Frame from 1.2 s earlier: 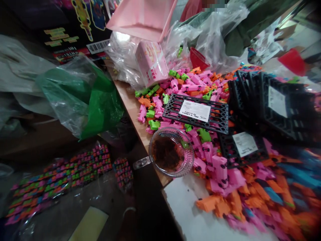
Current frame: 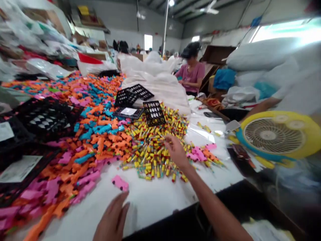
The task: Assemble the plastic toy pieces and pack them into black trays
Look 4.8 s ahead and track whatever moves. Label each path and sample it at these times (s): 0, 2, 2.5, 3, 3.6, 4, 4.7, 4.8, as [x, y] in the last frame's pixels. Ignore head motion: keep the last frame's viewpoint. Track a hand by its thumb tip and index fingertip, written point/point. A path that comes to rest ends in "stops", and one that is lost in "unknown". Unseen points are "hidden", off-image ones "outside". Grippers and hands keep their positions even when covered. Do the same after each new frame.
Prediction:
pink toy car: [120, 183] [126, 182] [134, 187] [143, 194] [141, 208] [139, 213] [188, 141] [188, 141]
small yellow toy insert: hidden hidden hidden [156, 184] [149, 201] [147, 213] hidden hidden
right hand: [166, 146]/[164, 141] [132, 167]/[133, 166] unknown

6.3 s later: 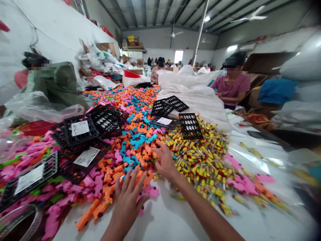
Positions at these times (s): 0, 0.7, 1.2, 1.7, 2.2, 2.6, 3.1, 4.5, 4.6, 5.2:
orange toy car: hidden hidden [164, 197] [164, 197] [164, 197] [171, 195] [172, 218] [183, 213] [184, 212] [183, 221]
small yellow toy insert: hidden hidden hidden hidden hidden [188, 211] [184, 218] [193, 209] [195, 209] [190, 218]
bunch of orange and blue toy cars: [138, 164] [137, 168] [136, 172] [141, 177] [146, 177] stops

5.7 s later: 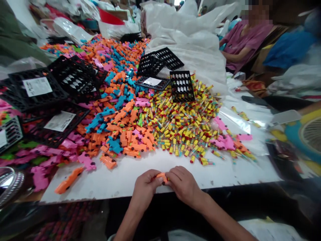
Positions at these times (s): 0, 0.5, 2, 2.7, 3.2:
orange toy car: [162, 178] [206, 142] stops
orange toy car: hidden hidden [155, 170] [161, 177] [169, 174]
small yellow toy insert: hidden hidden [164, 169] [171, 173] [176, 176]
left hand: [163, 179]/[164, 180] [139, 151]/[141, 143] [155, 171]/[156, 167] [161, 175]/[163, 175] [169, 171]/[170, 171]
right hand: [166, 182]/[167, 183] [195, 152]/[197, 144] [166, 171]/[160, 169] [162, 185]/[167, 183] [172, 179]/[176, 177]

